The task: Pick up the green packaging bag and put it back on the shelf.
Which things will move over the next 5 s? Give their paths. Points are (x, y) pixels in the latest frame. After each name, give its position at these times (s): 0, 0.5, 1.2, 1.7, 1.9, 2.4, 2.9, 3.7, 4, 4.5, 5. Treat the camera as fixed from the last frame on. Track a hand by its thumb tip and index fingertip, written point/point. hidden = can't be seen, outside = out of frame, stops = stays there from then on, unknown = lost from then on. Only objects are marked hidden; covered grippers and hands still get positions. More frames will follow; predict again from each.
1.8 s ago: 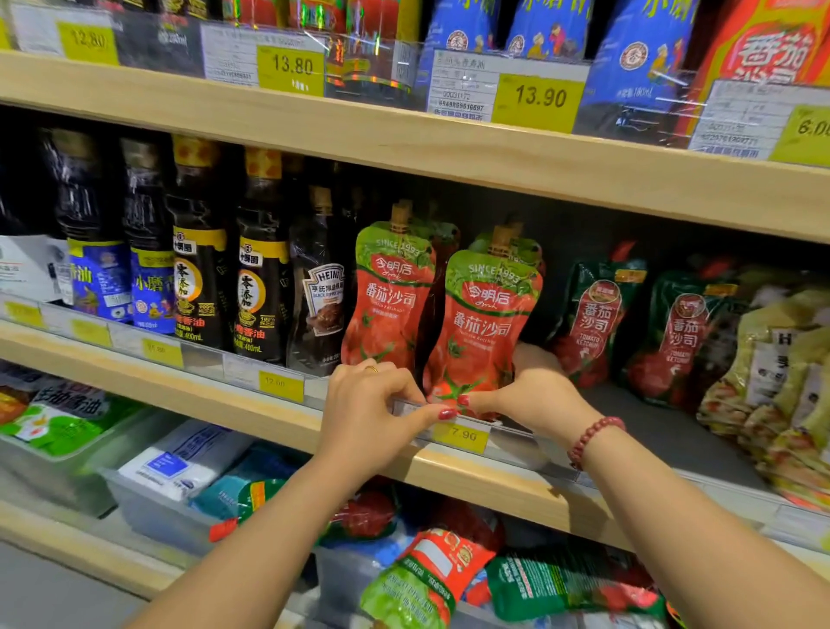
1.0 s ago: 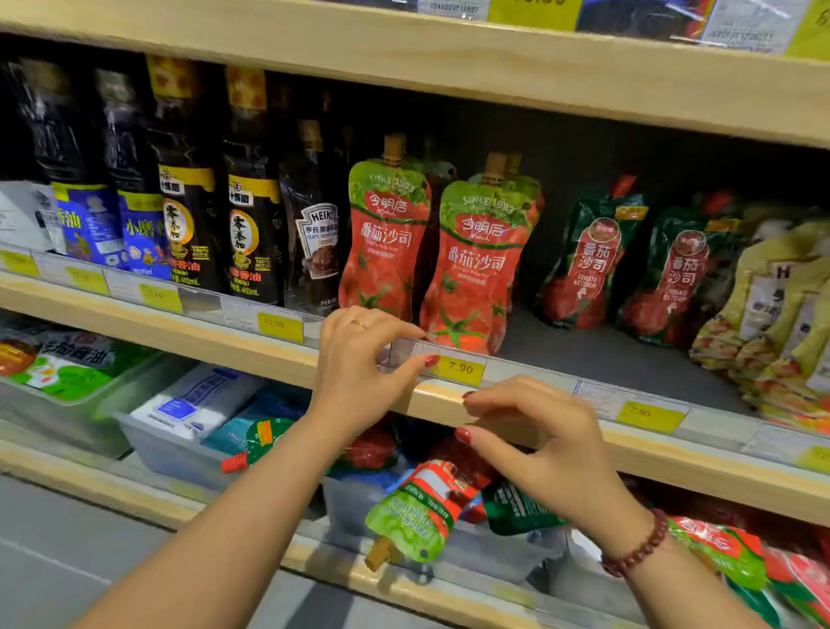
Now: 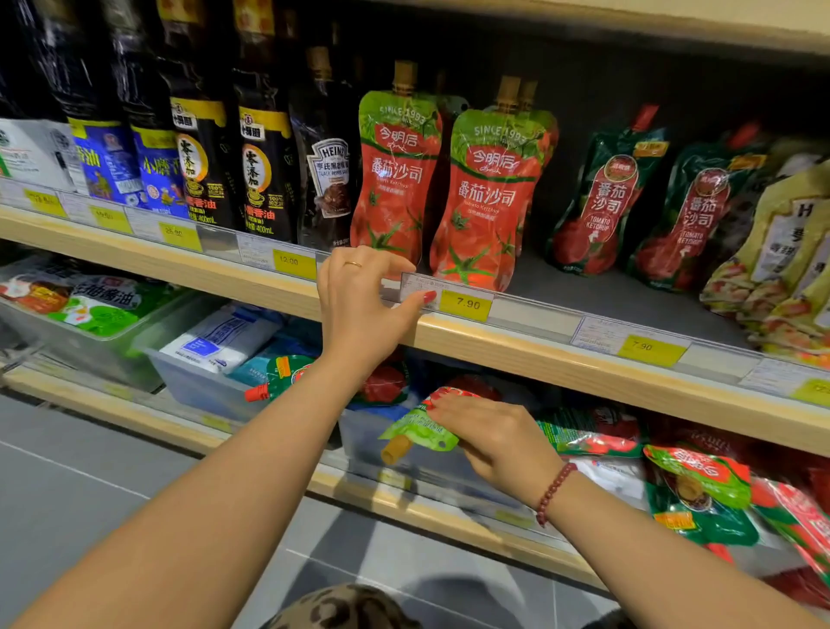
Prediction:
red ketchup pouch with light green top: (438, 418) (459, 338) (430, 186) (390, 160) (383, 157) (387, 169) (380, 187) (388, 191) stops
left hand: (432, 289)/(412, 271) (426, 304)/(425, 273) (423, 248)/(415, 196) (355, 214)/(345, 160) (353, 207)/(344, 157) (361, 229)/(346, 200) (360, 245)/(342, 218) (359, 251)/(339, 250) (361, 251)/(343, 250) (361, 252)/(338, 257) (348, 250)/(331, 256)
right hand: (457, 436)/(427, 412) (489, 301)/(478, 320) (416, 217)/(421, 197) (369, 189)/(377, 175) (360, 176)/(365, 153) (374, 180)/(397, 205) (356, 235)/(385, 222) (372, 231)/(396, 225) (374, 235)/(401, 232) (370, 262)/(379, 252) (308, 414)/(323, 348)

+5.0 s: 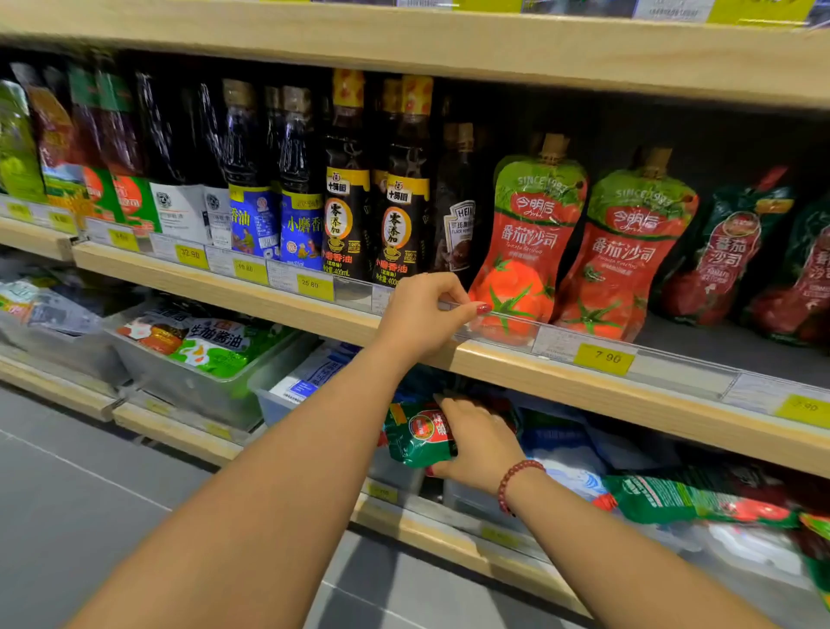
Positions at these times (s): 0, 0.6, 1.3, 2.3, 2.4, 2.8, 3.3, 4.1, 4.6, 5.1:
dark green ketchup pouch with red cap: (434, 431) (480, 421) (681, 397) outside outside outside outside outside outside outside
dark green ketchup pouch with red cap: (694, 502) (694, 502) (694, 502) (694, 502) (694, 502) (694, 502) (694, 502) (694, 502) (694, 502) (653, 496)
left hand: (483, 303)/(469, 309) (483, 305)/(468, 312) (484, 303)/(468, 312) outside outside outside outside outside/(818, 280) outside (762, 392)/(767, 368)
right hand: (425, 464)/(433, 396) (496, 443)/(473, 404) (705, 362)/(699, 364) outside outside outside outside outside outside (731, 524)/(726, 489)

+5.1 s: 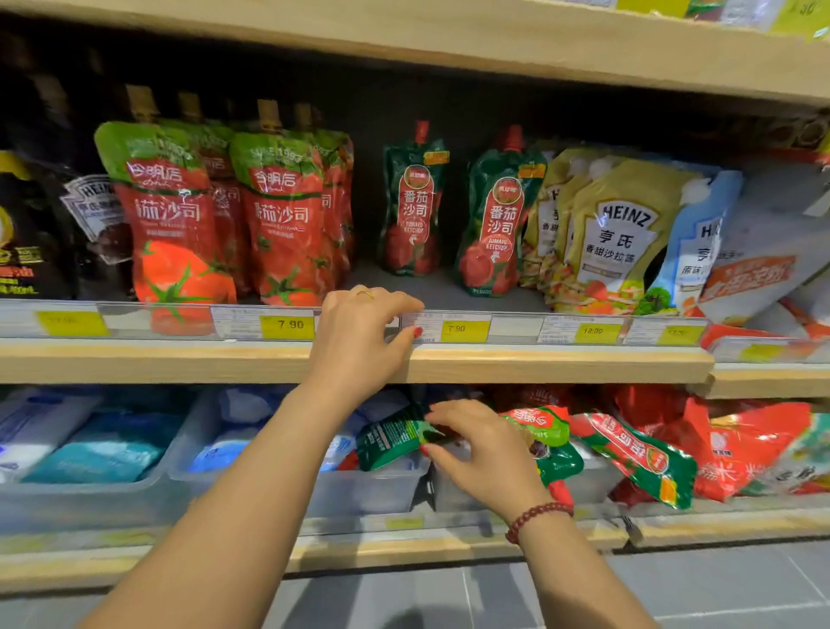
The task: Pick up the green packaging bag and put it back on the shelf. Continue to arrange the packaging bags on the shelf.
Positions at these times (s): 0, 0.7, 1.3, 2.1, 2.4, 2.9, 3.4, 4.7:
dark green ketchup pouch with red cap: (402, 437) (406, 431) (461, 358) (436, 231) (425, 217) (415, 232) (414, 224) (414, 213)
left hand: (419, 326)/(422, 303) (410, 323)/(414, 298) (443, 356)/(448, 305) (434, 262)/(430, 237) (426, 254)/(418, 215) (419, 289)/(396, 236) (416, 277)/(393, 230) (457, 326)/(458, 311)
right hand: (426, 445)/(424, 415) (431, 439)/(407, 413) (471, 350)/(463, 368) (466, 332)/(473, 314) (461, 332)/(473, 315) (460, 325)/(472, 311) (457, 323)/(469, 310) (513, 453)/(525, 412)

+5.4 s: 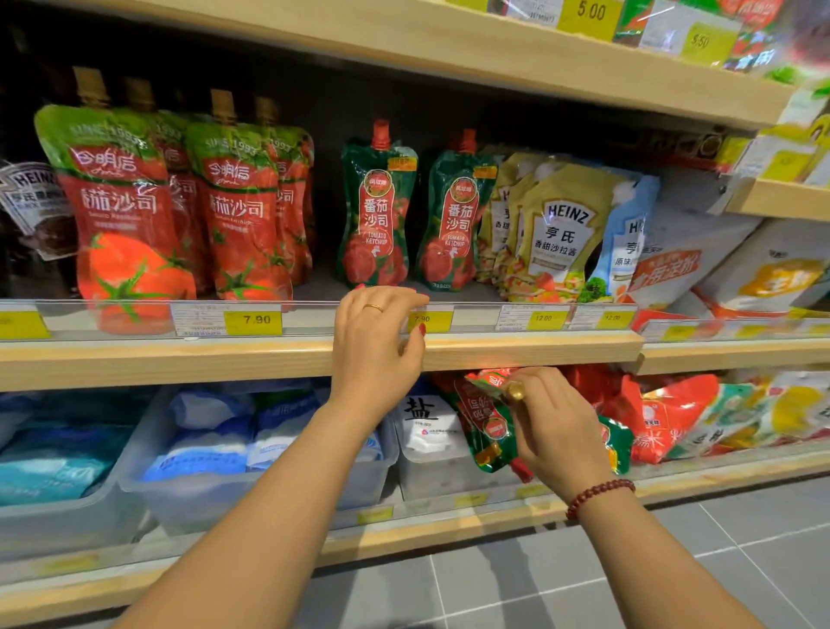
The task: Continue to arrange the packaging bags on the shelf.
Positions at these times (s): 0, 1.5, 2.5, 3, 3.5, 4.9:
red ketchup pouch with light green top: (503, 385) (251, 265) (218, 187) (238, 212) (256, 217) (261, 219)
left hand: (419, 325)/(426, 300) (260, 297)/(268, 241) (204, 305)/(185, 304) (204, 306)/(185, 307) (199, 305)/(187, 306) (445, 303)/(427, 303)
right hand: (517, 404)/(512, 390) (243, 352)/(255, 303) (218, 253)/(258, 258) (237, 271)/(268, 262) (255, 281)/(273, 253) (495, 468)/(494, 417)

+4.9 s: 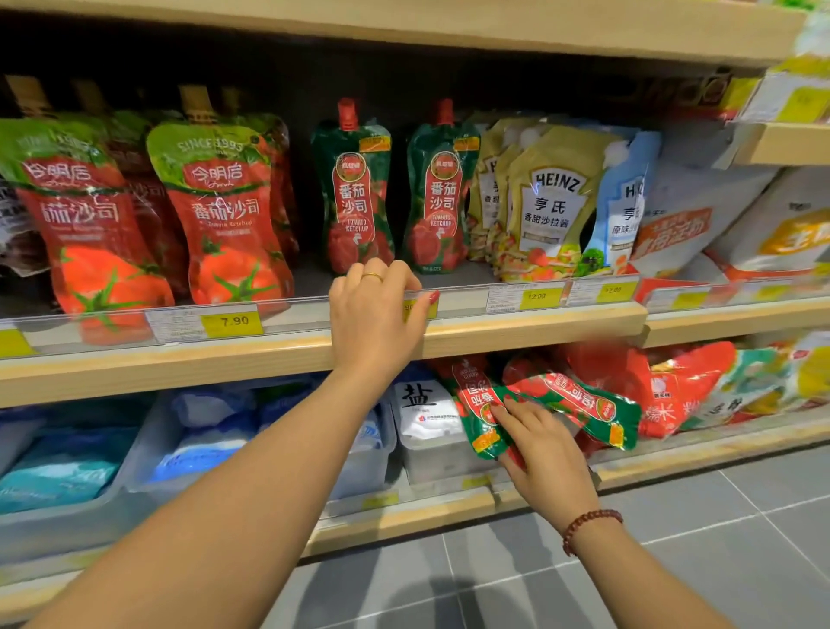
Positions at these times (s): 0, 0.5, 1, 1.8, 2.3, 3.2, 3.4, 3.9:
dark green ketchup pouch with red cap: (480, 405) (495, 391) (509, 358) (485, 252) (458, 196) (464, 204) (466, 206) (472, 203)
left hand: (428, 289)/(410, 290) (419, 316)/(414, 291) (542, 439)/(482, 357) (480, 279)/(484, 257) (464, 228)/(454, 213) (467, 233)/(449, 213) (469, 225)/(450, 212) (451, 210)/(450, 229)
right hand: (494, 452)/(492, 400) (507, 405)/(511, 404) (524, 291)/(552, 313) (490, 314)/(476, 291) (491, 237)/(474, 258) (483, 283)/(499, 298) stops

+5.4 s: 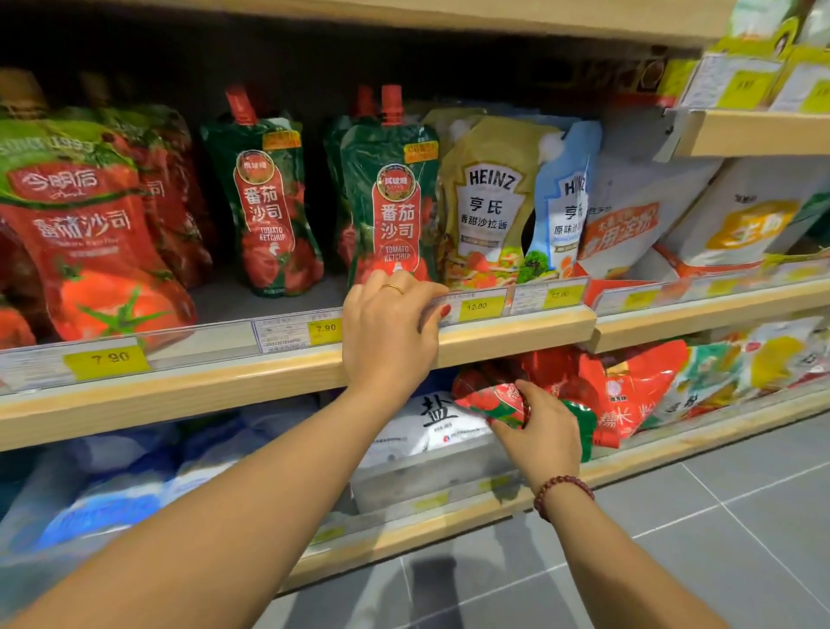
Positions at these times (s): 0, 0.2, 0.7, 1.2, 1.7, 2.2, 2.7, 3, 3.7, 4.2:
dark green ketchup pouch with red cap: (525, 412) (525, 411) (569, 421) (525, 429) (354, 301) (284, 283) (197, 206) (212, 192) (267, 226) (257, 228)
left hand: (441, 303)/(441, 290) (437, 304)/(440, 292) (489, 356)/(478, 287) (483, 442)/(475, 398) (379, 357)/(354, 316) (317, 322)/(317, 262) (255, 254)/(247, 230) (237, 233)/(223, 198) (269, 260)/(237, 248) (222, 282)/(199, 245)
right hand: (493, 417)/(515, 383) (497, 417)/(512, 385) (559, 430)/(547, 398) (517, 406)/(492, 385) (433, 250)/(433, 224) (336, 184)/(346, 207) (255, 78)/(262, 104) (359, 285)/(362, 277) (354, 302)/(366, 315) (362, 301)/(364, 313)

